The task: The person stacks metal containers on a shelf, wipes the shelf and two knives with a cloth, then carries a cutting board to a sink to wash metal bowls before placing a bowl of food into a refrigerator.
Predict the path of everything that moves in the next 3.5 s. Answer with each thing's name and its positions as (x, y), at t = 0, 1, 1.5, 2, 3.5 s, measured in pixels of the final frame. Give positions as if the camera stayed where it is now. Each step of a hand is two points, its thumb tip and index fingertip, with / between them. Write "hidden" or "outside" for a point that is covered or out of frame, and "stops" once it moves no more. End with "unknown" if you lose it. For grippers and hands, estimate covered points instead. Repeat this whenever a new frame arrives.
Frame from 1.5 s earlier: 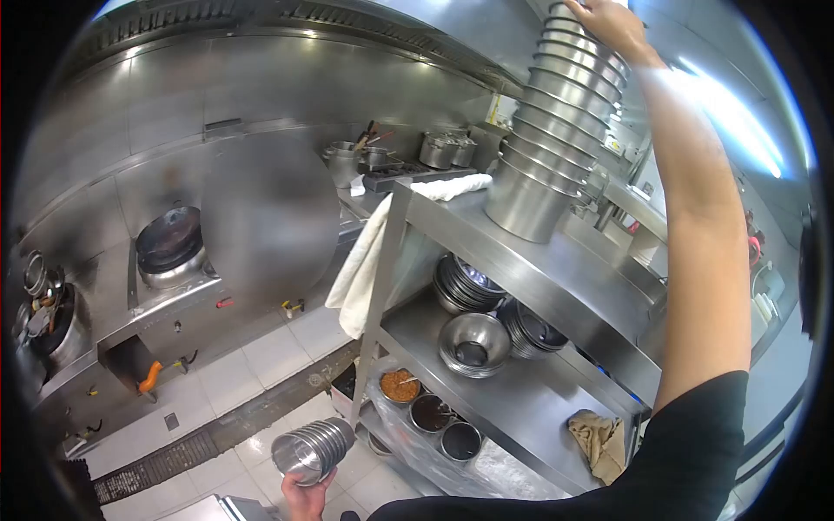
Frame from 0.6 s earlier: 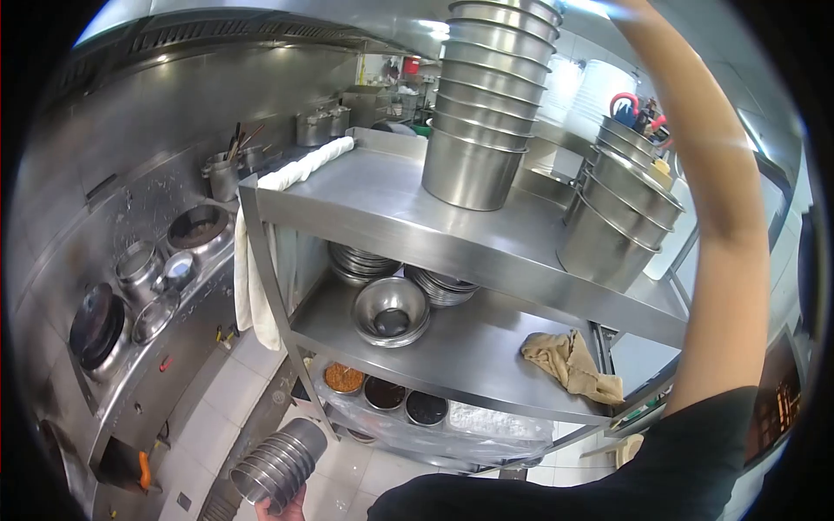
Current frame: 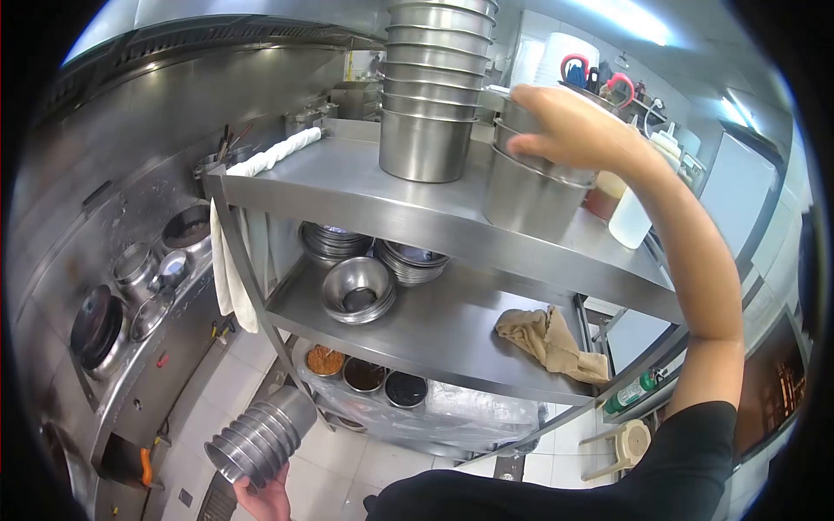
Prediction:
stack of small steel containers: (262, 438) outside (602, 75) (567, 85) hidden

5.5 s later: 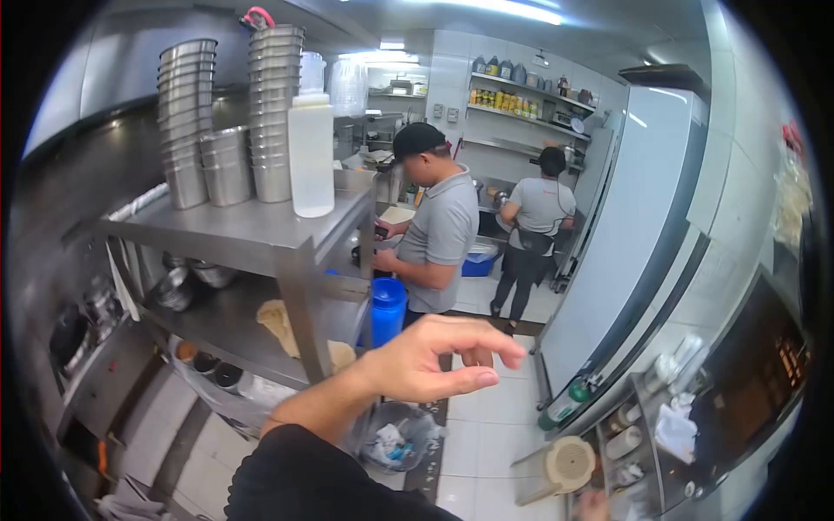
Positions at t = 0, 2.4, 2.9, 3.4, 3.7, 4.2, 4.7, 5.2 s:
pink-handled scissors: (257, 20) hidden hidden (212, 130) stops

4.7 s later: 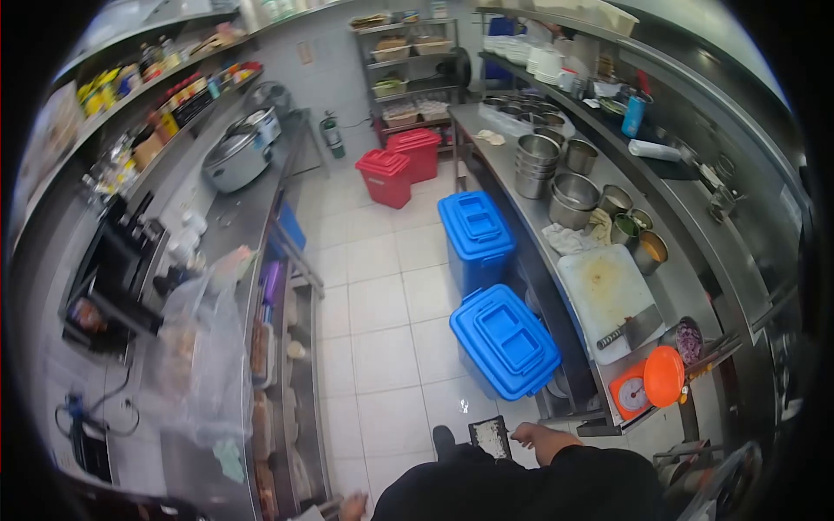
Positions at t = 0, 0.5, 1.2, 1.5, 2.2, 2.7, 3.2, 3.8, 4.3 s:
stack of four steel containers: (536, 165) (536, 165) (536, 165) (536, 165) (517, 169) (510, 371) (500, 458) outside outside
wide steel containers: (573, 201) (573, 201) (573, 201) (575, 198) (538, 299) (449, 411) (476, 433) (575, 516) (686, 493)
left hand: (365, 484)/(357, 483) (334, 418)/(335, 428) (447, 177)/(447, 185) (516, 141)/(510, 151) (498, 152)/(504, 159) (515, 326)/(512, 344) (531, 435)/(523, 435) (591, 505)/(620, 514) (667, 517)/(713, 484)
right hand: (508, 437)/(515, 440) (474, 363)/(479, 367) (574, 208)/(580, 222) (571, 204)/(584, 215) (525, 318)/(536, 330) (438, 424)/(438, 442) (457, 476)/(464, 490) outside outside

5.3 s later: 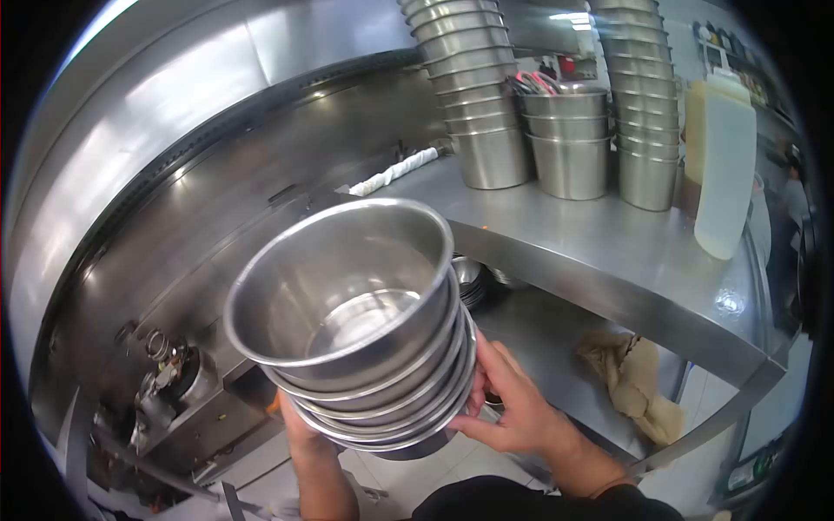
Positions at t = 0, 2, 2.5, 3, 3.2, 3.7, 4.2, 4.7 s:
stack of small steel containers: (636, 65) (636, 65) (636, 65) (636, 65) (631, 35) (653, 45) (647, 39) (567, 29)
tall stack of large steel containers: (472, 85) hidden hidden (476, 64) stops
stack of three steel containers: (568, 143) (568, 143) (568, 143) (568, 143) (568, 143) (581, 146) (581, 148) (548, 168)
short stack of small steel containers: (648, 169) (648, 169) (648, 169) (648, 169) (649, 161) (657, 164) (652, 162) (603, 143)
pink-handled scissors: (536, 85) (536, 85) (536, 85) (536, 85) (536, 85) (536, 85) (536, 85) (493, 92)
stack of four steel containers: (354, 306) hidden hidden (414, 115) (417, 105) stops
wide steel containers: (407, 436) hidden hidden (426, 160) (432, 157) stops

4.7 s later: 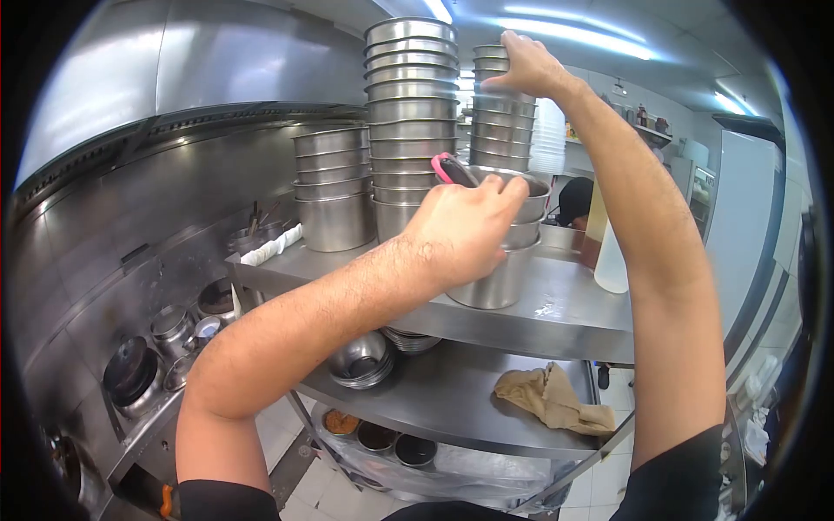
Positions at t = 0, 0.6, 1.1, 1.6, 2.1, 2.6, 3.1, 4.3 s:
stack of three steel containers: (495, 245) (559, 257) (557, 239) (562, 228) stops
short stack of small steel containers: (534, 220) (484, 203) (502, 207) (502, 207) (502, 207) (502, 207) (502, 207) hidden
pink-handled scissors: (452, 171) (529, 174) (527, 170) (544, 167) stops
beige cloth: (551, 397) (551, 397) (551, 397) (551, 397) (551, 397) (551, 397) (549, 407) (701, 275)
white squeeze bottle: (612, 258) (612, 258) (612, 258) (612, 258) (612, 258) (612, 258) (634, 251) (606, 240)
left hand: (495, 249)/(506, 196) (556, 251)/(571, 204) (563, 238)/(574, 195) (564, 230)/(579, 186) (365, 205)/(366, 170) (612, 209)/(585, 161) (665, 210)/(639, 185) (645, 198)/(621, 168)
right hand: (489, 83)/(502, 42) (489, 88)/(474, 45) (496, 74)/(491, 31) (572, 120)/(564, 96) (688, 175)/(688, 162) (661, 243)/(657, 230) (602, 398)/(592, 385) (720, 288)/(720, 271)

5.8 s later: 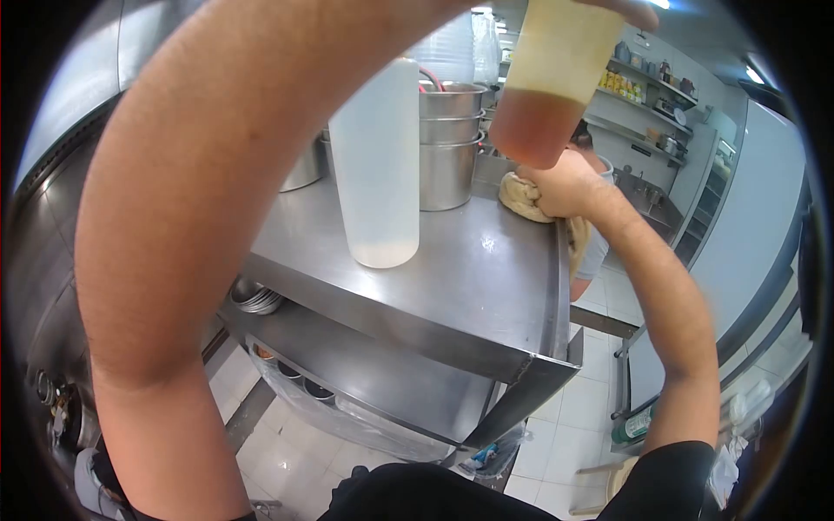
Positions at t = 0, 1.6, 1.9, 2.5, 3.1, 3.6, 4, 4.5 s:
beige cloth: (532, 199) (496, 209) (493, 245) (679, 299) (527, 287) (675, 230) (692, 260) (606, 200)
white squeeze bottle: (378, 163) (378, 163) (378, 163) (378, 163) (378, 163) (404, 150) (629, 150) (617, 116)
yellow squeeze bottle with brown sauce: (553, 78) (543, 101) (549, 107) (534, 168) (543, 151) stops
left hand: (641, 12)/outside (661, 30)/outside (644, 31)/outside (576, 126)/(529, 58) (382, 40)/(301, 32) (447, 126)/(408, 93) (669, 135)/(627, 62) (643, 118)/(592, 52)
right hand: (548, 198)/(536, 184) (511, 220)/(509, 204) (536, 243)/(509, 219) (693, 298)/(685, 272) (557, 295)/(549, 286) (719, 216)/(692, 171) (721, 246)/(700, 216) (615, 164)/(613, 156)

